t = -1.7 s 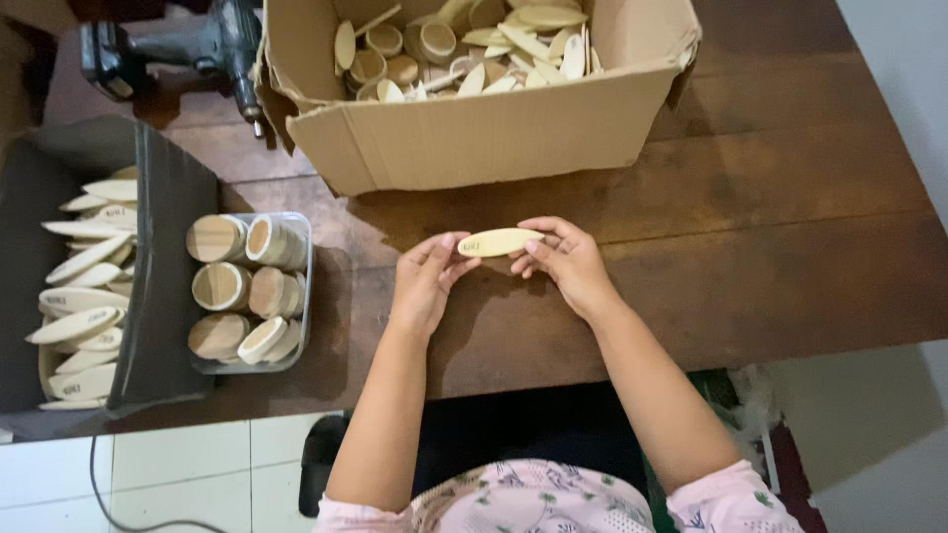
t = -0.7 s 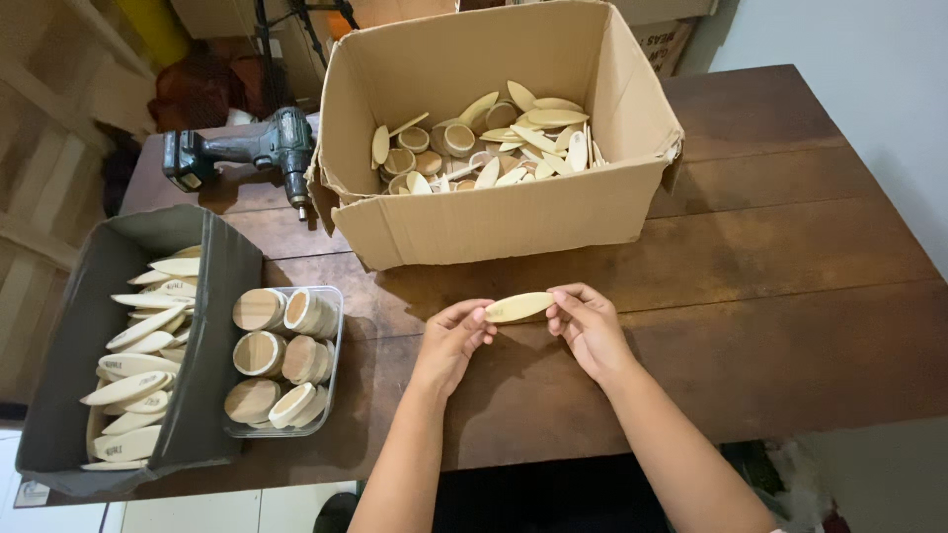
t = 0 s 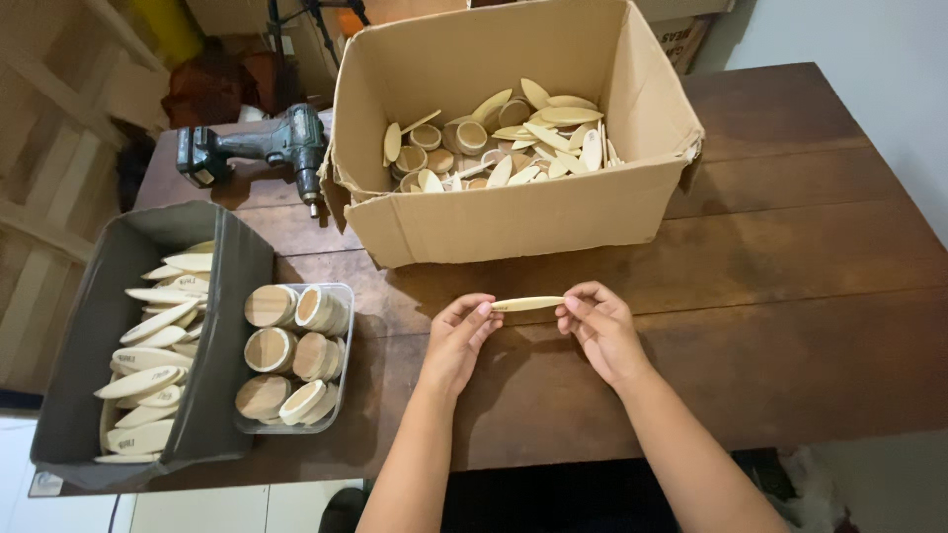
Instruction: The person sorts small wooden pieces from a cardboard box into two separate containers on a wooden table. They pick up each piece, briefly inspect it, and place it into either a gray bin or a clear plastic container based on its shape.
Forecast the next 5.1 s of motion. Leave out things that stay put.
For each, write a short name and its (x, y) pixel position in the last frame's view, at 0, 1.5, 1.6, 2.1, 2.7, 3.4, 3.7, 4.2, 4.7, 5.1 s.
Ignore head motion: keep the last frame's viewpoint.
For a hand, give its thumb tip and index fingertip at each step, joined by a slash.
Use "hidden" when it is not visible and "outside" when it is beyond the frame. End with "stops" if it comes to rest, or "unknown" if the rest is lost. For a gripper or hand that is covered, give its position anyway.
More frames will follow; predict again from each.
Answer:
oval wooden piece: (527, 303) (531, 311) (529, 309) (529, 307) (532, 310) (532, 308) (528, 311) (501, 320) (521, 309) (529, 309)
left hand: (487, 304)/(491, 296) (495, 315)/(498, 310) (488, 307)/(494, 311) (488, 303)/(498, 302) (496, 313)/(503, 311) (492, 307)/(499, 299) (489, 306)/(501, 303) (460, 296)/(471, 290) (482, 309)/(481, 308) (485, 307)/(488, 300)
right hand: (570, 300)/(566, 292) (568, 301)/(560, 293) (572, 301)/(566, 299) (569, 305)/(561, 292) (570, 301)/(556, 297) (573, 298)/(565, 286) (570, 311)/(561, 300) (537, 353)/(532, 311) (561, 307)/(554, 296) (571, 306)/(564, 294)

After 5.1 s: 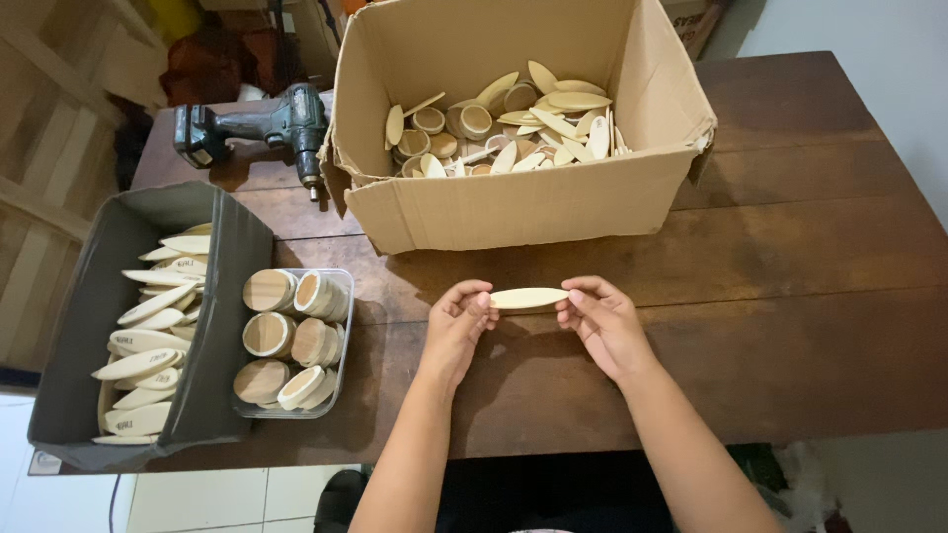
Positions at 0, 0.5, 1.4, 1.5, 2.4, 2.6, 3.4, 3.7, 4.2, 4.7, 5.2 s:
oval wooden piece: (529, 298) (526, 304) (133, 401) stops
oval wooden piece: hidden hidden hidden hidden hidden hidden hidden hidden (511, 112) (530, 248) (518, 280)
left hand: (486, 295)/(488, 287) (476, 301)/(478, 314) outside outside (483, 174)/(483, 182) (483, 195)/(486, 202) (504, 189)/(486, 199) (513, 212)/(507, 218) (496, 130)/(503, 120) (490, 252)/(505, 239) (478, 273)/(501, 270)
right hand: (572, 295)/(565, 283) (556, 298)/(559, 297) (148, 385)/(143, 372) (217, 373)/(212, 363) (534, 179)/(518, 167) (533, 187)/(519, 191) (539, 199)/(517, 194) (526, 202)/(525, 205) (528, 107)/(526, 96) (565, 251)/(561, 236) (553, 273)/(550, 270)

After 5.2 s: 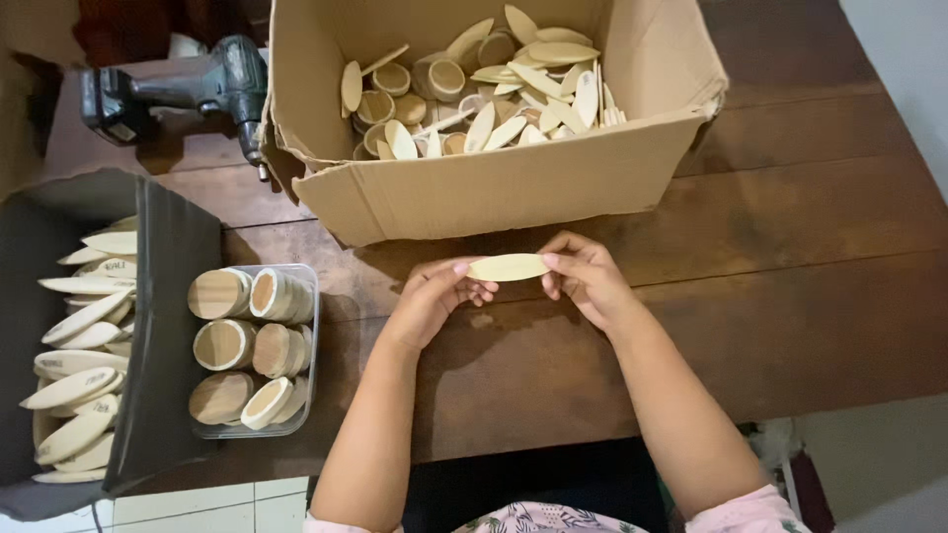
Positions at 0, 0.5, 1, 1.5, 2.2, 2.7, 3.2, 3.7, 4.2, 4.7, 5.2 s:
left hand: (463, 264)/(488, 257) (465, 277)/(492, 260) (488, 297)/(501, 270) (466, 268)/(482, 252) (463, 264)/(470, 249) (477, 276)/(473, 259) (470, 265)/(471, 276) (489, 283)/(483, 300) (474, 265)/(483, 287) (472, 263)/(477, 300) (450, 251)/(459, 285)
right hand: (546, 259)/(542, 255) (553, 253)/(544, 253) (560, 246)/(549, 244) (556, 269)/(549, 259) (551, 275)/(546, 261) (556, 251)/(547, 248) (561, 258)/(550, 248) (553, 252)/(538, 251) (566, 277)/(555, 269) (567, 255)/(571, 265) (539, 277)/(537, 276)

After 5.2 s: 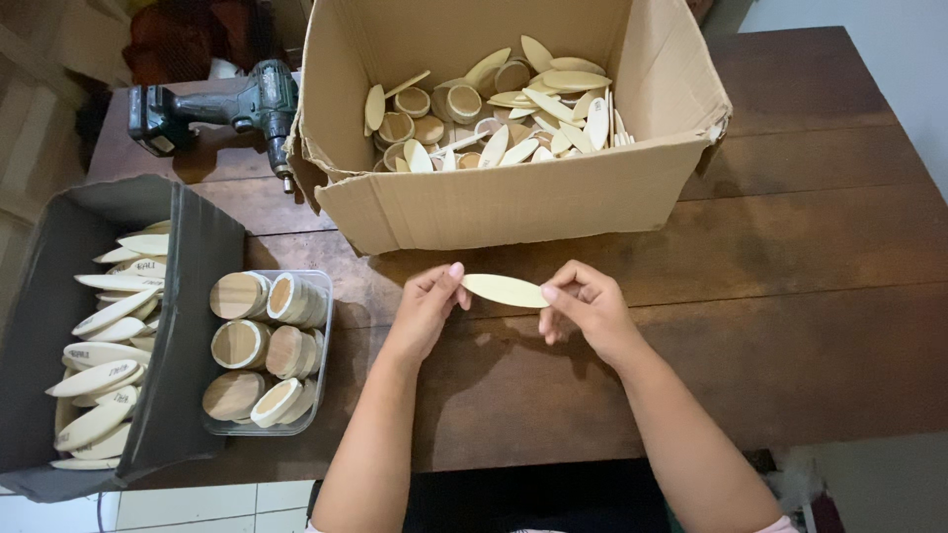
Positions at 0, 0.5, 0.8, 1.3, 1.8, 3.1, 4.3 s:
oval wooden piece: (505, 290) (525, 272) (495, 299) (187, 379) hidden (87, 404) (87, 404)
left hand: (458, 263)/(466, 295) (471, 274)/(480, 297) (405, 306)/(416, 303) outside outside (466, 170)/(467, 171) (463, 214)/(469, 210)
right hand: (543, 290)/(541, 289) (550, 281)/(550, 267) (509, 314)/(510, 317) (79, 402)/(113, 413) (249, 322)/(264, 317) (517, 194)/(502, 196) (549, 209)/(548, 208)

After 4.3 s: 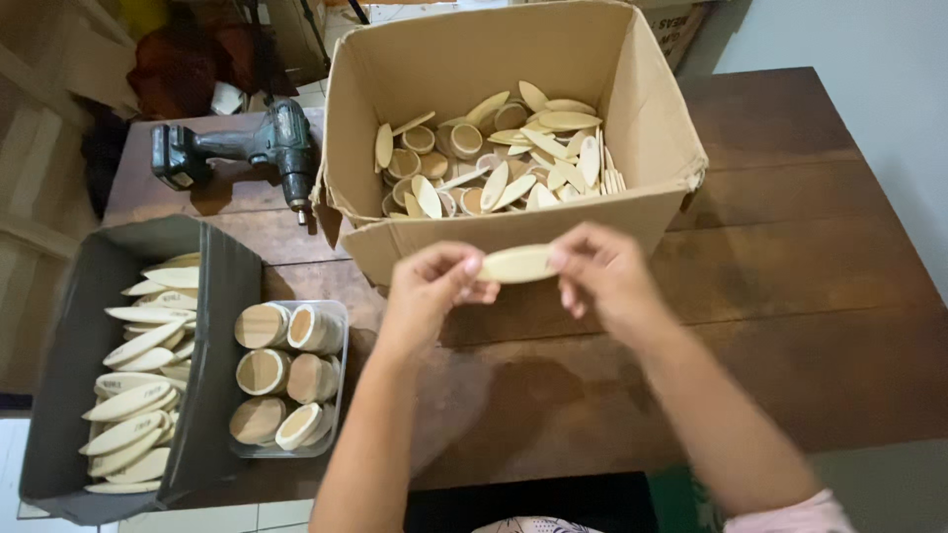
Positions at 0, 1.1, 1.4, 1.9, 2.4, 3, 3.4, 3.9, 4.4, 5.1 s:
oval wooden piece: (517, 265) (512, 314) (509, 316) (519, 309) (516, 308) (519, 304) (520, 306) (516, 303) (415, 335) (149, 318)
left hand: (477, 259)/(481, 254) (486, 331)/(491, 307) (484, 328)/(491, 304) (478, 322)/(484, 307) (477, 323)/(480, 302) (483, 314)/(485, 307) (484, 309)/(483, 313) (479, 300)/(483, 315) (344, 331)/(356, 354) (23, 327)/(3, 326)
right hand: (552, 256)/(552, 254) (545, 316)/(539, 297) (537, 321)/(536, 303) (550, 317)/(551, 302) (549, 310)/(546, 299) (558, 293)/(557, 295) (552, 291)/(554, 299) (556, 301)/(553, 294) (440, 334)/(442, 334) (155, 326)/(128, 293)

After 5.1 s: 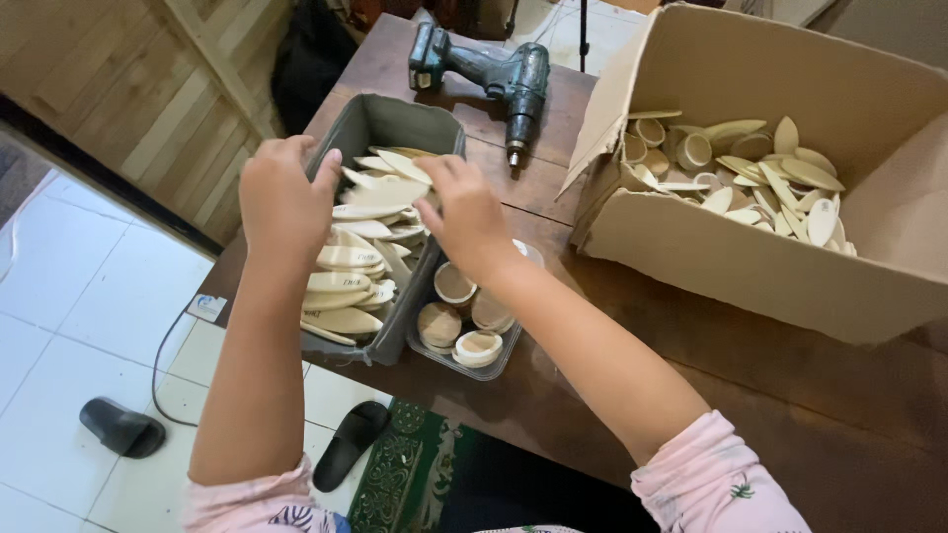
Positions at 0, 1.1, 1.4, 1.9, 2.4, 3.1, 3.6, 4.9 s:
oval wooden piece: (385, 192) (372, 206) stops
round wooden disc: hidden hidden hidden hidden (768, 171) (740, 327) (707, 336) (723, 331)
left hand: (332, 155)/(311, 147) (796, 208)/(780, 210) (721, 211)/(718, 197) (715, 208)/(713, 204) (758, 147)/(766, 152) (727, 322)/(721, 304) (696, 329)/(690, 314) (704, 331)/(704, 302)
right hand: (417, 203)/(416, 164) (832, 214)/(834, 228) (786, 205)/(783, 196) (751, 250)/(741, 239) (796, 191)/(787, 174) (768, 341)/(765, 315) (725, 348)/(728, 321) (721, 357)/(746, 322)

